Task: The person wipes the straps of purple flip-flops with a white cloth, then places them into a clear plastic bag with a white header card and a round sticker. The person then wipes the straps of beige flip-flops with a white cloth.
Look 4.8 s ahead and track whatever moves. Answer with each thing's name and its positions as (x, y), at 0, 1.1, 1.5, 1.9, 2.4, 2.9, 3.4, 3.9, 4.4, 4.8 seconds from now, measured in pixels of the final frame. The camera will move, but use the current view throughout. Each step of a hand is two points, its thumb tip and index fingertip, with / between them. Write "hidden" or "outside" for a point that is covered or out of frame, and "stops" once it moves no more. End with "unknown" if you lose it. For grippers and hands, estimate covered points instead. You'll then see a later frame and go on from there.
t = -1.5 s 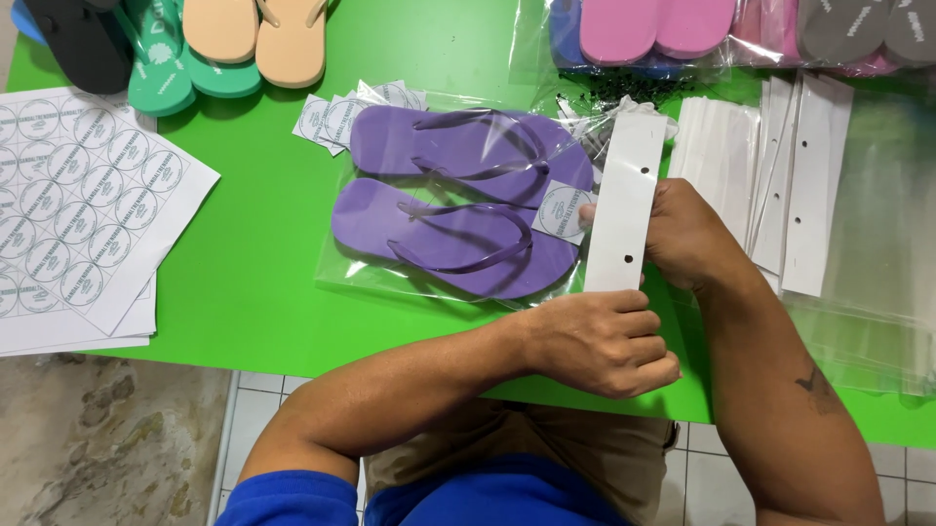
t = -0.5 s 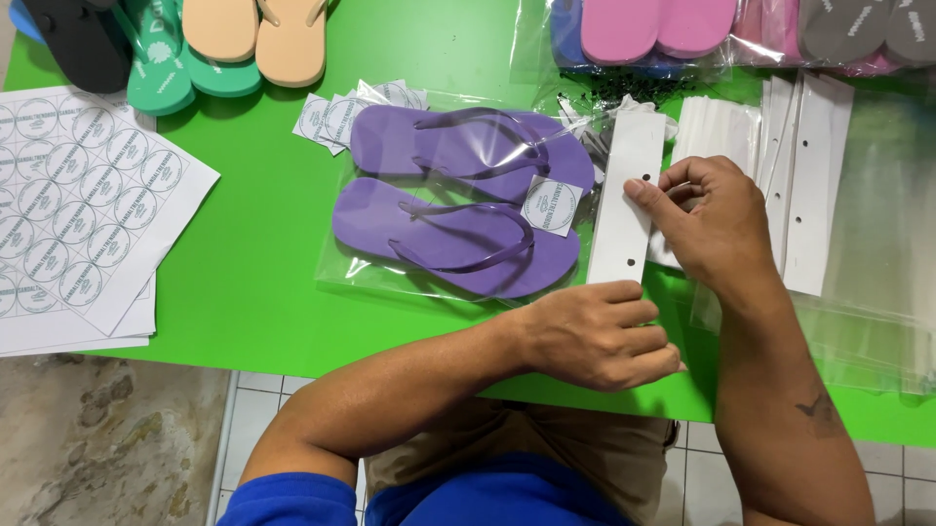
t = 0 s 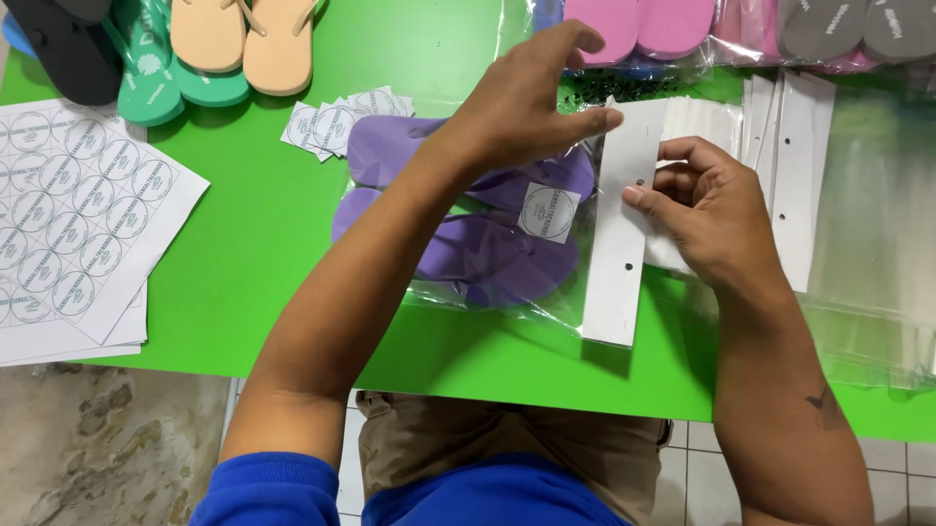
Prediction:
purple flip-flops in clear bag with header card: (475, 212) (552, 243) (553, 254) (554, 258) (551, 259) (546, 255) (528, 227) (521, 210) (534, 253) (515, 188)
paper label with round logo: (547, 213) (563, 175) (558, 188) (561, 195) (558, 198) (551, 192) (525, 160) (513, 146) (543, 189) (497, 127)
left hand: (618, 120)/(600, 50) (478, 115)/(492, 122) (489, 120)/(483, 148) (497, 124)/(496, 143) (497, 122)/(491, 147) (490, 119)/(495, 132) (453, 100)/(465, 114) (440, 94)/(435, 116) (480, 116)/(478, 134) (413, 80)/(417, 104)
right hand: (627, 197)/(649, 159) (677, 123)/(665, 139) (679, 119)/(661, 159) (642, 137)/(664, 154) (672, 117)/(664, 152) (681, 112)/(664, 158) (651, 147)/(642, 177) (635, 166)/(631, 174) (648, 142)/(645, 168) (661, 138)/(600, 171)

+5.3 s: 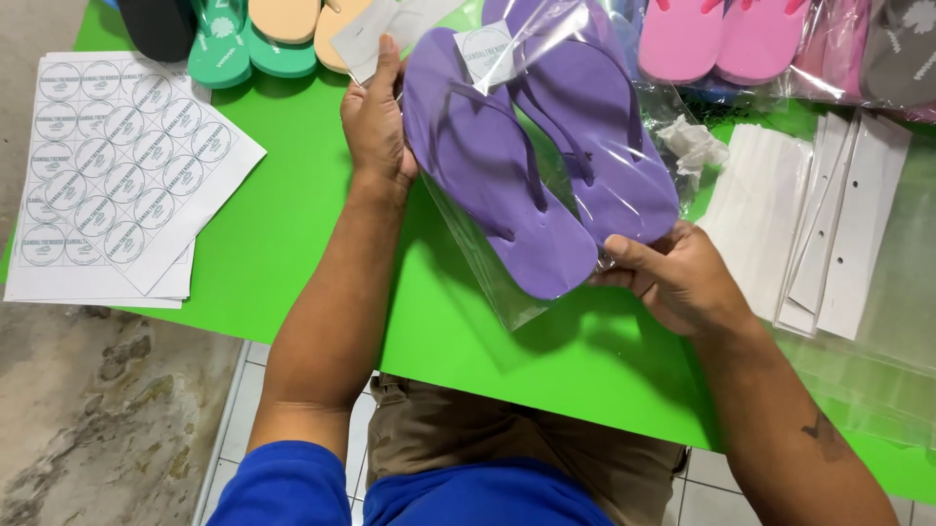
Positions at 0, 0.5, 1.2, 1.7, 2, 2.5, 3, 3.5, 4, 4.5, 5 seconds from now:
purple flip-flops in clear bag with header card: (529, 139) (540, 140) (697, 71) outside outside outside outside outside stops
paper label with round logo: (487, 56) (500, 70) hidden hidden hidden hidden hidden hidden hidden hidden hidden
left hand: (390, 45)/(397, 73) (405, 45)/(412, 62) (516, 96)/(511, 77) (520, 110)/(523, 92) (520, 112)/(525, 98) (528, 120)/(530, 105) (530, 124)/(532, 106) (530, 125)/(532, 110) (502, 118)/(440, 76) (495, 91)/(461, 59) (376, 44)/(368, 29)
right hand: (611, 243)/(599, 234) (583, 262)/(589, 250) (684, 188)/(684, 187) (753, 19)/(754, 40) (752, 6)/(752, 25) (790, 35)/(796, 58) (664, 15)/outside (610, 172)/(639, 121) (616, 222)/(642, 176) (611, 226)/(634, 188) (604, 232)/(622, 201)

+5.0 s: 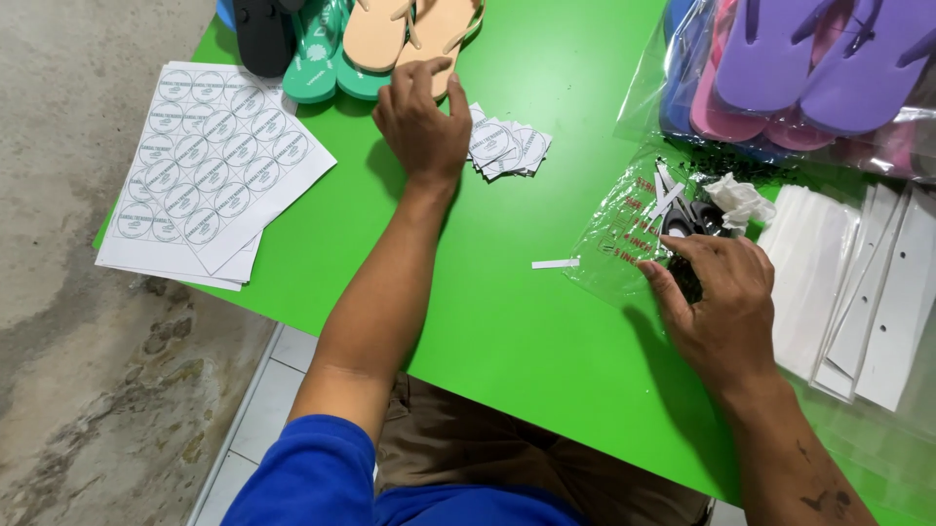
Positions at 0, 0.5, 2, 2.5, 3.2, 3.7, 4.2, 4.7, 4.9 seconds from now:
beige flip-flop with pink flower: (439, 32) (439, 32) (482, 48) (601, 89) (644, 209) (590, 211) (622, 241) (641, 268) (645, 278)
beige flip-flop: (377, 29) (371, 27) (413, 34) (450, 51) stops
crumpled white cloth: (739, 200) (739, 200) (739, 200) (739, 200) (739, 200) (739, 200) (715, 200) (715, 225) (714, 243)
left hand: (450, 77)/(444, 64) (448, 27)/(442, 6) (441, 16)/(436, 36) (551, 49)/(551, 95) (641, 162)/(639, 164) (598, 141)/(586, 151) (636, 187)/(627, 184) (668, 215)/(648, 213) (670, 231)/(653, 220)
right hand: (645, 270)/(666, 242) (646, 272)/(669, 242) (644, 272)/(662, 243) (691, 268)/(693, 230) (631, 279)/(633, 258) (726, 233)/(704, 233) (720, 205)/(731, 198) (744, 214)/(719, 218) (698, 236)/(689, 244)

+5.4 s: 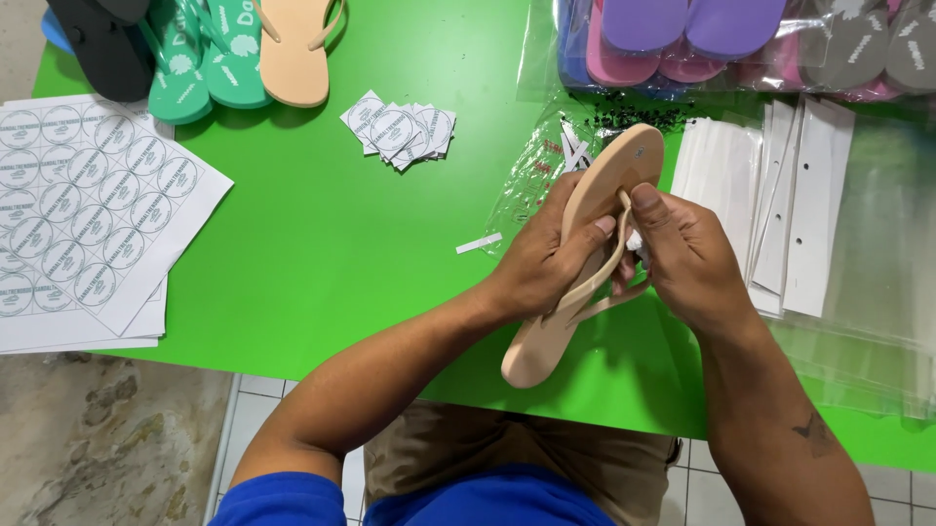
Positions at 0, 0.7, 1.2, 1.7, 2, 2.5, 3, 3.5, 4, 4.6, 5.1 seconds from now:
beige flip-flop with pink flower: (585, 256) (570, 255) (574, 238) (554, 229) (551, 229) (550, 227) (538, 204) (515, 192) (543, 214) (562, 251) (544, 207)
crumpled white cloth: (636, 240) (631, 237) (666, 190) (608, 242) (600, 241) (590, 294) (601, 218) (566, 249) (606, 210) (628, 208) (626, 220)
left hand: (630, 231)/(635, 189) (601, 216)/(607, 191) (584, 191)/(594, 162) (563, 176)/(572, 156) (560, 174)/(566, 156) (559, 172)/(572, 155) (536, 152)/(539, 127) (502, 156)/(494, 131) (541, 169)/(536, 148) (585, 203)/(595, 178) (540, 158)/(548, 129)
right hand: (638, 185)/(613, 250) (628, 184)/(606, 238) (660, 175)/(667, 179) (631, 242)/(590, 220) (620, 234)/(595, 237) (609, 278)/(569, 278) (625, 214)/(604, 191) (543, 256)/(561, 227) (591, 204)/(605, 200) (631, 200)/(624, 182) (626, 206)/(616, 184)

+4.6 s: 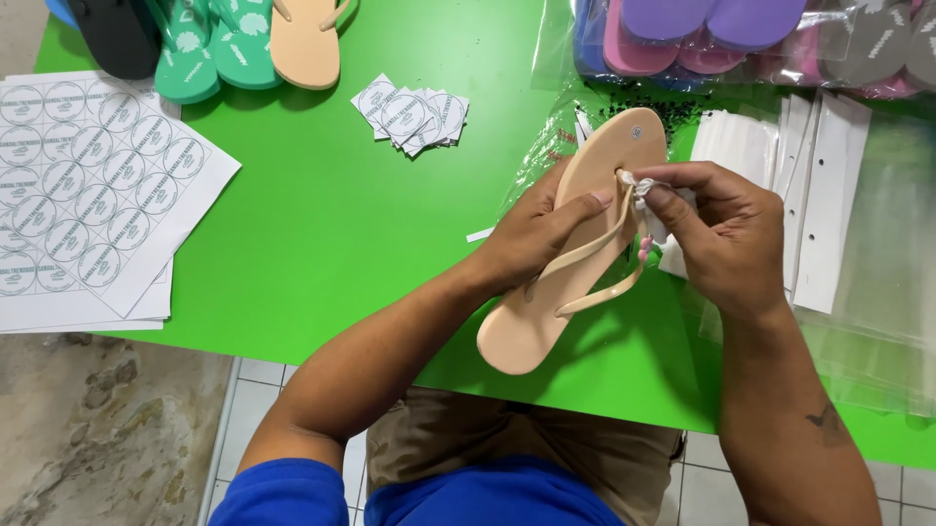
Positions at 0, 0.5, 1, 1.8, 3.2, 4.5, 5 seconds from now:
beige flip-flop with pink flower: (578, 241) (562, 196) (553, 198) (563, 194) (573, 198) (569, 199) (582, 202)
crumpled white cloth: (648, 199) (644, 211) (610, 235) (620, 235) (644, 228) (558, 259) (603, 258)
left hand: (604, 193)/(614, 168) (562, 145)/(569, 116) (544, 146)/(550, 122) (529, 134)/(568, 115) (564, 153)/(588, 126) (559, 147)/(580, 137) (554, 149)/(589, 147)
right hand: (651, 191)/(644, 172) (644, 197)/(634, 175) (617, 239)/(586, 228) (605, 232)/(606, 226) (635, 233)/(640, 216) (572, 272)/(557, 256) (594, 248)/(588, 219)

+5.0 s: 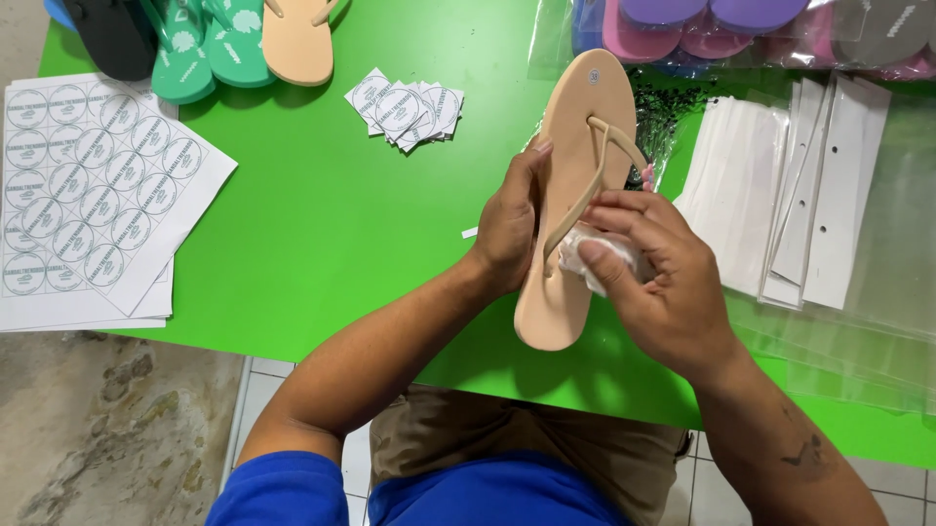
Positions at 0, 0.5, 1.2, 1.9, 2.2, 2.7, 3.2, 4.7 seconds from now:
beige flip-flop with pink flower: (578, 197) (563, 194) (584, 196) (568, 184) (562, 181) (578, 193) (593, 257) (596, 253)
crumpled white cloth: (597, 256) (588, 255) (573, 214) (570, 226) (558, 223) (581, 229) (594, 210) (610, 189)
left hand: (548, 143)/(585, 140) (521, 137)/(566, 123) (543, 157)/(568, 140) (526, 151)/(542, 120) (520, 157)/(534, 127) (609, 190)/(597, 124) (604, 267)/(630, 209) (613, 266)/(631, 216)
right hand: (587, 246)/(582, 215) (570, 279)/(565, 224) (589, 215)/(596, 195) (585, 224)/(583, 217) (577, 234)/(557, 211) (576, 233)/(579, 220) (610, 225)/(602, 204) (623, 201)/(619, 186)

